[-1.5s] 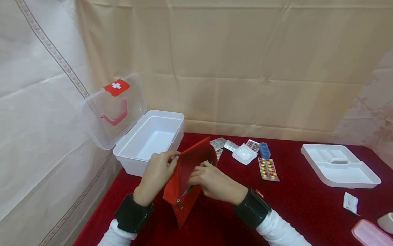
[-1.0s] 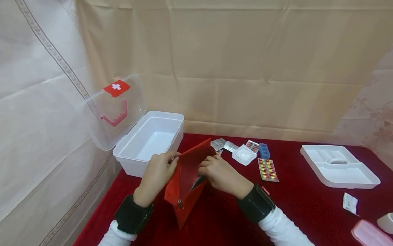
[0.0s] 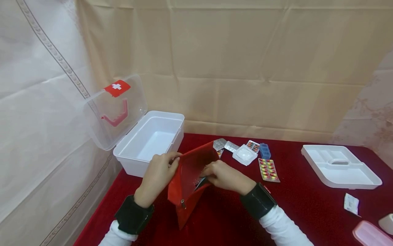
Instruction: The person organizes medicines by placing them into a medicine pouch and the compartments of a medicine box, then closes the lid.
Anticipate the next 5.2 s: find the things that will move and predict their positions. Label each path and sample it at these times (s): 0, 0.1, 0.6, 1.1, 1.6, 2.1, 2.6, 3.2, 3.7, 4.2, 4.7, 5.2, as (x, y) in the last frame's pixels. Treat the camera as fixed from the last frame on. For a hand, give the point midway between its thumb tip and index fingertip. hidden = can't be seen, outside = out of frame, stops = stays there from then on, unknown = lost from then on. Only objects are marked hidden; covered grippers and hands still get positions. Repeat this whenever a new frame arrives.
yellow and red capsule blister pack: (268, 170) (268, 170) (268, 170) (268, 170) (268, 170) (265, 168) (262, 166) (262, 166) (264, 162) (251, 157) (229, 154) (210, 170)
right hand: (202, 179) (203, 179) (202, 183) (204, 172) (225, 161) (249, 162) (260, 168) (264, 170) (268, 167) (257, 157) (237, 151) (215, 164)

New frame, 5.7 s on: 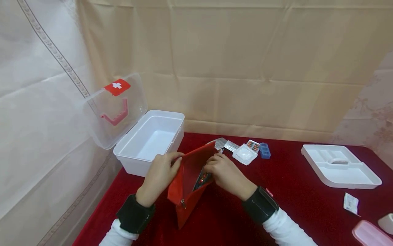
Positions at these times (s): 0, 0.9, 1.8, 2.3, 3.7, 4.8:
white medicine sachet: (245, 154) (245, 154) (245, 154) (240, 153) (239, 151) (233, 149)
right hand: (207, 172) (206, 174) (235, 155) (242, 157) (248, 156) (245, 149)

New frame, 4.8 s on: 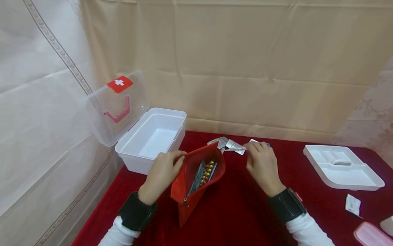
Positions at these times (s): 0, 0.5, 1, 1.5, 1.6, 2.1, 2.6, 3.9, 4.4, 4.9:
white medicine sachet: (236, 148) (219, 161) (208, 172) (201, 177) (200, 177) (201, 175) (201, 174) (202, 170) stops
right hand: (247, 149) (229, 158) (216, 166) (205, 171) (204, 171) (204, 173) (204, 169) (236, 151) stops

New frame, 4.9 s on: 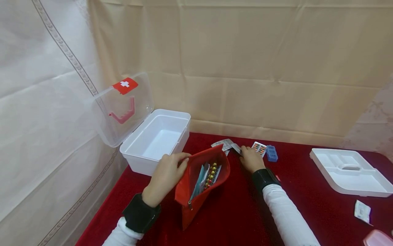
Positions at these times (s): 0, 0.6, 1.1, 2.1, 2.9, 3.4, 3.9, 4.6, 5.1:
small silver blister pack: (237, 148) (241, 151) (241, 149) (217, 172) (211, 170) (209, 172) (209, 172) hidden hidden
right hand: (242, 154) (247, 155) (249, 152) (221, 165) (210, 167) (217, 164) (244, 154) (267, 151) (271, 153)

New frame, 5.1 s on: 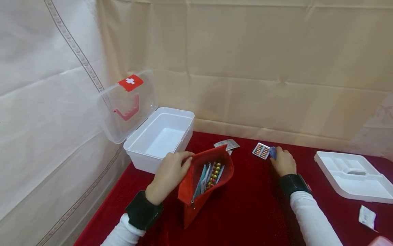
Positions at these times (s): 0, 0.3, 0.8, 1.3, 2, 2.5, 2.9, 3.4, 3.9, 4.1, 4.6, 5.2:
blue plastic pill box: (273, 153) (273, 153) (270, 153) (255, 153) (217, 161) (202, 166) (203, 168) (199, 180) (198, 184) stops
right hand: (275, 154) (278, 156) (276, 156) (263, 154) (223, 161) (209, 164) (210, 166) (199, 173) (201, 171) (209, 168) (236, 157) (249, 156)

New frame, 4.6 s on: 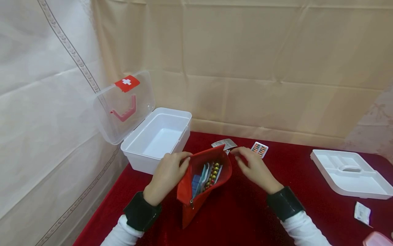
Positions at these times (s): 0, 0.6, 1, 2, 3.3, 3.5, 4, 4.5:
small orange capsule blister pack: (259, 150) (259, 150) (260, 147) (255, 153) (252, 151) (247, 153) (223, 164) (214, 175)
right hand: (233, 156) (246, 155) (251, 154) (257, 155) (259, 150) (254, 152) (228, 161) (219, 170)

